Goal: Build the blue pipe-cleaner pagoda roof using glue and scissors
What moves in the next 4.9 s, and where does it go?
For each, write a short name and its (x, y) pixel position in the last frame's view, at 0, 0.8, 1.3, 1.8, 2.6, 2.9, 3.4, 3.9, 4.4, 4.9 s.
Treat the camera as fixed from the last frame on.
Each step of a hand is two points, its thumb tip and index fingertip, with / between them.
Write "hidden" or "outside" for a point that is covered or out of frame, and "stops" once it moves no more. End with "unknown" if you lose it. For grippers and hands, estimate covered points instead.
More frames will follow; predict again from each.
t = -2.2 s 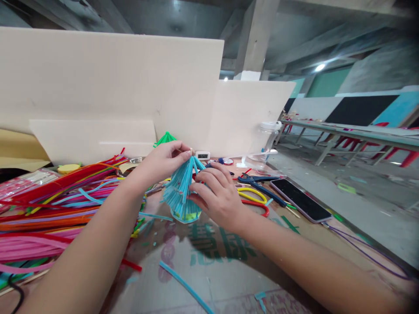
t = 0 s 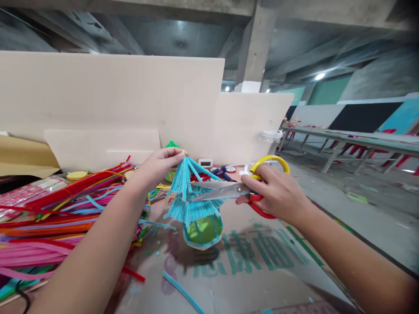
blue pipe-cleaner pagoda: (196, 201) (186, 190) (192, 195) stops
red and yellow scissors: (245, 188) (256, 188) (244, 198) (234, 206) stops
dark blue hot glue gun: (222, 174) (222, 174) (222, 174) (222, 174) (222, 174) (222, 174) (222, 174) (223, 172) (245, 150) (234, 167)
light blue pipe cleaner: (185, 293) (185, 293) (185, 293) (185, 293) (185, 293) (226, 266) (228, 235) stops
left hand: (191, 154)/(187, 159) (186, 155)/(183, 159) (192, 163)/(191, 164) (195, 168)/(192, 164) (192, 166)/(191, 163) stops
right hand: (237, 197)/(239, 180) (247, 196)/(242, 185) unknown

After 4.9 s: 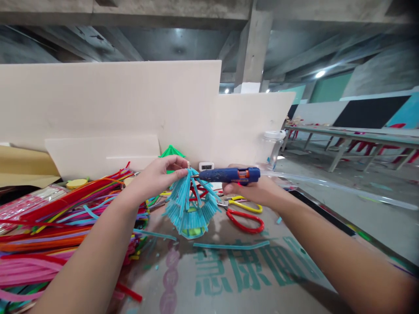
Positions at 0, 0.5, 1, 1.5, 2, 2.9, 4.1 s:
right hand: (222, 187)/(224, 186) (221, 187)/(224, 183) (221, 186)/(223, 184) (222, 185)/(224, 183) (222, 190)/(217, 179) unknown

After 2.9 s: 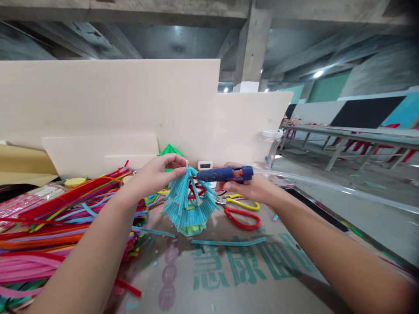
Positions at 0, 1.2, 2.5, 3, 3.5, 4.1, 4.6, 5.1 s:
dark blue hot glue gun: hidden (229, 177) (226, 185) (225, 188) (226, 192) (226, 189) stops

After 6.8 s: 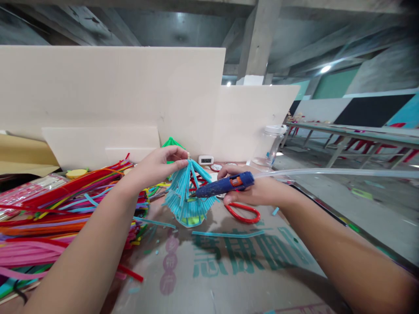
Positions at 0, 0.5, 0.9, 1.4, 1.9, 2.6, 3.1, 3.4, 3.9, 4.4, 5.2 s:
dark blue hot glue gun: (228, 185) (228, 182) (228, 182) (228, 183) (231, 180) (226, 166) (228, 171) stops
light blue pipe cleaner: (228, 235) (228, 235) (228, 235) (228, 235) (228, 235) (228, 235) (228, 235) (227, 238) (217, 213) (215, 212) (213, 221)
right hand: (220, 204)/(219, 185) (221, 198)/(219, 179) (221, 196)/(218, 179) (220, 201)/(222, 186) (223, 196)/(221, 180) (222, 171)/(226, 171) (235, 178)/(238, 176) (220, 243)/(222, 232) (210, 195)/(218, 204) (210, 198)/(215, 204) (206, 199)/(209, 206)

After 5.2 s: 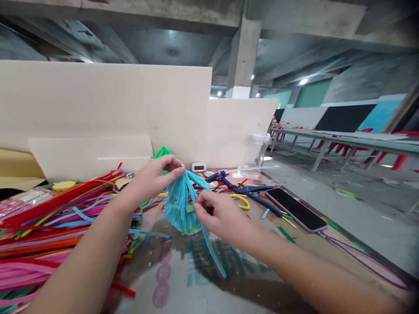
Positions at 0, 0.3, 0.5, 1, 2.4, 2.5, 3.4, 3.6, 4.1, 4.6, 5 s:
light blue pipe cleaner: (203, 227) (203, 228) (201, 226) (200, 224) (197, 215) (198, 217) (195, 226) (192, 224) (190, 216) (188, 218) (185, 213)
right hand: (197, 206)/(200, 213) (197, 205)/(199, 212) (194, 206)/(198, 212) (194, 203)/(197, 211) (192, 208)/(190, 220) (194, 206)/(192, 219) (189, 209)/(190, 223) (190, 209)/(190, 222) (204, 203)/(195, 202) (203, 208)/(190, 202) (193, 211)/(191, 221)

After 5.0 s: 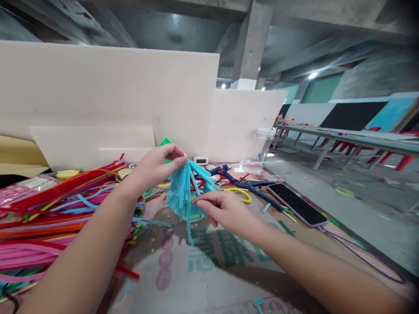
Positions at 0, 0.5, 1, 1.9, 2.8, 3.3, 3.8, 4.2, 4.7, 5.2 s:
blue pipe-cleaner pagoda: (190, 191) (192, 193) (191, 193) (190, 191) (195, 194) stops
light blue pipe cleaner: (189, 203) (190, 215) (195, 215) (191, 204) (194, 209) stops
left hand: (189, 158)/(185, 161) (193, 160)/(189, 162) (196, 161)/(191, 165) (190, 157)/(186, 160) (197, 162)/(192, 164) (201, 166)/(198, 167) (200, 164)/(196, 166) (196, 161)/(192, 164) stops
right hand: (196, 202)/(193, 211) (191, 204)/(191, 217) (191, 202)/(201, 216) (243, 152)/(248, 170) (223, 175)/(227, 179) (214, 190)/(207, 185) (243, 164)/(238, 178) (236, 161)/(242, 164) (234, 166)/(237, 165) (224, 181)/(219, 179)

